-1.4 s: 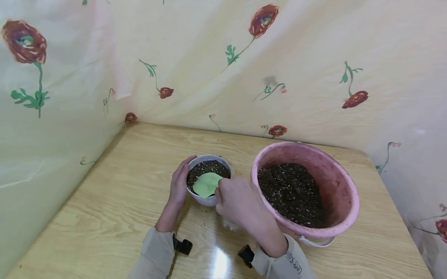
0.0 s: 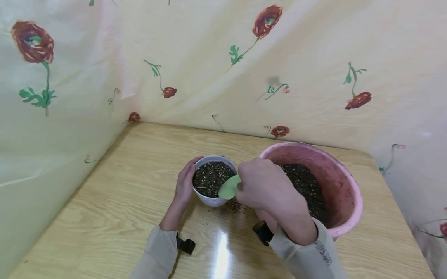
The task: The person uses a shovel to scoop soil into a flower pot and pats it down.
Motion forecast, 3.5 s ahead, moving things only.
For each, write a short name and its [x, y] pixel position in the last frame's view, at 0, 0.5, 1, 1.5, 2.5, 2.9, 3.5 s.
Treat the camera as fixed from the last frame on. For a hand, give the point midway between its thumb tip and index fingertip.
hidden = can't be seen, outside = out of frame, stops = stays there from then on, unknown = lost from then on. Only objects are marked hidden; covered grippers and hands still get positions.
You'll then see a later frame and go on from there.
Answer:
green garden trowel with wooden handle: [231, 187] [231, 185] [248, 177] [278, 175] [298, 187] [293, 192] [288, 195]
right hand: [254, 187] [252, 183] [280, 182] [321, 184] [344, 194] [334, 196] [320, 198]

